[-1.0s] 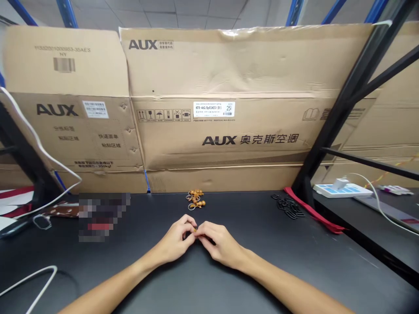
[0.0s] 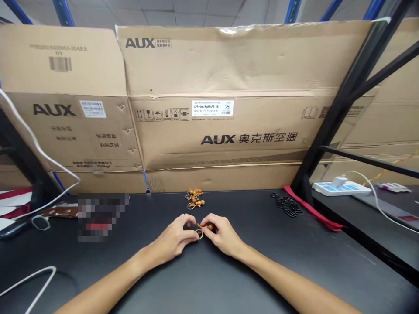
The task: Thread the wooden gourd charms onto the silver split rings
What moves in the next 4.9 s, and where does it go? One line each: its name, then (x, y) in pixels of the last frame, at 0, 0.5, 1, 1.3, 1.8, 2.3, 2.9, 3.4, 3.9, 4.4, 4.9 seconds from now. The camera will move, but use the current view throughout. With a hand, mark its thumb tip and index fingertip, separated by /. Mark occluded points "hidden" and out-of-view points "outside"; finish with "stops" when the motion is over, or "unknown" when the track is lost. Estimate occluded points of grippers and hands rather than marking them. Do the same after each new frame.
wooden gourd charm: (209, 227) (201, 225) (194, 209) (194, 209) (194, 209) (194, 209) (198, 216) (201, 226) (199, 227) stops
silver split ring: (199, 234) (194, 224) (189, 208) (189, 208) (189, 208) (192, 216) (197, 227) (197, 229) (196, 228) hidden hidden
left hand: (195, 235)/(200, 241) (191, 229)/(195, 220) (191, 232)/(191, 214) (187, 228)/(185, 209) (185, 222)/(181, 206) (189, 224)/(189, 207) (194, 235)/(199, 229) (195, 235)/(196, 234) (197, 234)/(200, 237) stops
right hand: (204, 227)/(202, 228) (206, 218)/(205, 213) (203, 231)/(201, 213) (207, 222)/(208, 206) (206, 223)/(208, 206) (203, 226)/(206, 208) (204, 228)/(197, 220) (205, 227)/(201, 226) (202, 227)/(203, 233) (202, 229)/(203, 234) (202, 232)/(201, 235)

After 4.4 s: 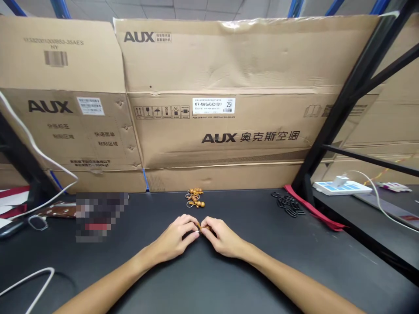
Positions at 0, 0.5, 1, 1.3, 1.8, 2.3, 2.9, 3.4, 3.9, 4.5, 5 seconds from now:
wooden gourd charm: (201, 229) (201, 230) (203, 231) (206, 224) (211, 217) (215, 213) (221, 208) stops
wooden gourd charm: (200, 204) (200, 204) (200, 204) (200, 204) (200, 204) (200, 204) (202, 227) (206, 227) (205, 233) (212, 218) (211, 211)
silver split ring: hidden hidden hidden (199, 227) (199, 227) (188, 219) (175, 209) stops
silver split ring: (190, 203) (190, 203) (190, 203) (190, 203) (190, 203) (190, 203) (193, 215) (196, 228) (197, 231) (199, 231) (191, 225)
left hand: (198, 233)/(201, 237) (198, 237)/(198, 239) (198, 234)/(198, 237) (196, 232)/(198, 234) (195, 230)/(197, 234) (190, 222)/(194, 210) (197, 237)/(197, 238) (197, 233)/(196, 234) (195, 232)/(197, 236) (196, 233)/(198, 237) (185, 216)/(191, 204)
right hand: (203, 229)/(204, 234) (203, 232)/(202, 236) (202, 231)/(202, 236) (205, 225)/(205, 230) (210, 218)/(210, 222) (213, 214)/(211, 208) (203, 230)/(203, 229) (204, 229)/(203, 230) (203, 233)/(201, 235) (210, 219)/(209, 223) (214, 215)/(209, 209)

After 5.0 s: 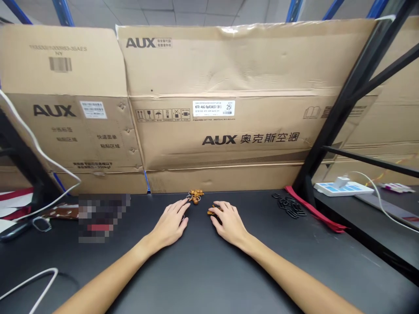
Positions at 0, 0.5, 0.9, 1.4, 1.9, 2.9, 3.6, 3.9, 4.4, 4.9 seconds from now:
wooden gourd charm: (211, 212) (224, 216) stops
wooden gourd charm: (196, 200) (197, 214) (198, 229) (202, 225) (204, 233) (202, 229) (203, 233) (205, 229) (212, 213) (214, 216)
silver split ring: (193, 227) (185, 221) (177, 216) stops
silver split ring: (189, 197) (191, 206) (192, 215) (194, 227) (198, 231) (198, 232) (197, 233) (197, 234) (192, 226) (186, 221)
silver split ring: hidden (198, 199) (198, 199) (198, 199) (198, 199) (198, 199) (198, 199) (198, 199) (198, 199) (198, 215)
left hand: (186, 217)/(192, 205) (200, 213)/(202, 208) (198, 241)/(203, 226) (196, 237)/(201, 226) (196, 234)/(197, 237) (195, 233)/(197, 240) (198, 235)/(197, 240) (198, 237)/(198, 238) (191, 228)/(191, 232) (207, 211)/(205, 204)
right hand: (214, 216)/(210, 210) (215, 215)/(212, 211) (213, 215)/(210, 211) (208, 231)/(206, 233) (208, 230)/(205, 232) (207, 228)/(204, 232) (205, 233)/(200, 236) (207, 228)/(202, 231) (215, 215)/(210, 215) (217, 215)/(211, 213)

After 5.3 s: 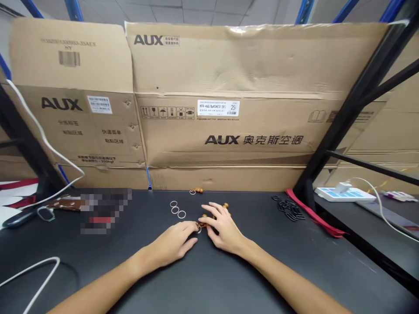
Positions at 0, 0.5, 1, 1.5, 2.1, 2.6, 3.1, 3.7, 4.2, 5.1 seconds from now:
wooden gourd charm: (201, 225) (201, 225) (204, 229) (207, 228) (206, 230) (206, 231) (211, 223) (210, 214) (216, 209) hidden
wooden gourd charm: (199, 190) (199, 190) (199, 190) (199, 190) (199, 190) (199, 190) (199, 190) (199, 190) (199, 190) (201, 229)
silver split ring: (198, 229) (199, 227) (195, 230) (197, 227) (197, 226) (198, 229) (193, 222) hidden hidden (173, 216)
silver split ring: (192, 192) (192, 192) (192, 192) (192, 192) (192, 192) (192, 192) (192, 192) (192, 192) (194, 204) (197, 230)
left hand: (196, 239)/(203, 232) (195, 236)/(202, 231) (200, 237)/(200, 238) (197, 233)/(200, 235) (196, 231)/(199, 234) (198, 235)/(197, 239) (191, 226)/(191, 230) (180, 209)/(183, 204) (203, 203)/(202, 197) (196, 235)/(195, 235)
right hand: (210, 226)/(199, 221) (207, 225)/(205, 226) (204, 230)/(201, 232) (205, 229)/(203, 232) (204, 230)/(203, 234) (205, 231)/(203, 233) (212, 220)/(210, 223) (213, 216)/(209, 216) (217, 210)/(214, 209) (204, 230)/(202, 233)

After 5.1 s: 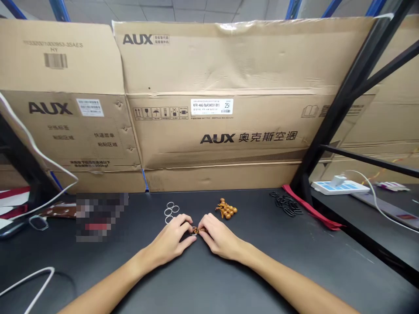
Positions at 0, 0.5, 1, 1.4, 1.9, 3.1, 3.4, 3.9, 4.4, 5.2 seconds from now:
wooden gourd charm: (199, 230) (204, 228) (203, 233) (202, 233) (210, 215) hidden hidden hidden hidden hidden
silver split ring: (194, 231) (195, 230) (189, 226) (186, 222) (182, 219) (166, 215) (162, 214) stops
left hand: (194, 236)/(193, 237) (195, 237)/(195, 237) (193, 233)/(195, 238) (193, 234)/(194, 239) (183, 221)/(182, 221) (187, 223)/(188, 209) (194, 235)/(196, 215) (194, 236)/(196, 215) unknown
right hand: (203, 231)/(200, 234) (203, 229)/(201, 232) (201, 231)/(200, 234) (201, 233)/(200, 236) (214, 212)/(211, 211) (204, 223)/(202, 206) (201, 232)/(197, 213) (202, 232)/(198, 214) unknown

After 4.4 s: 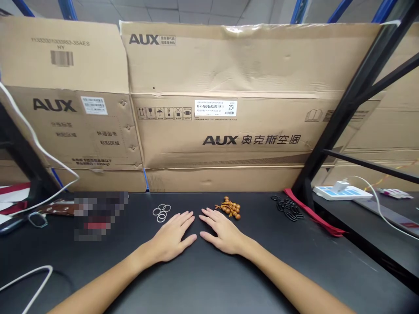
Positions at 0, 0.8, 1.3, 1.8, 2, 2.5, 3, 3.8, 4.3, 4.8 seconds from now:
wooden gourd charm: hidden hidden hidden (203, 221) (204, 221) (209, 218) (210, 224) (204, 227) (205, 229) (201, 231)
silver split ring: (162, 207) (162, 207) (162, 207) (162, 207) (162, 207) (176, 215) (191, 225) (194, 226) (196, 226) (198, 226)

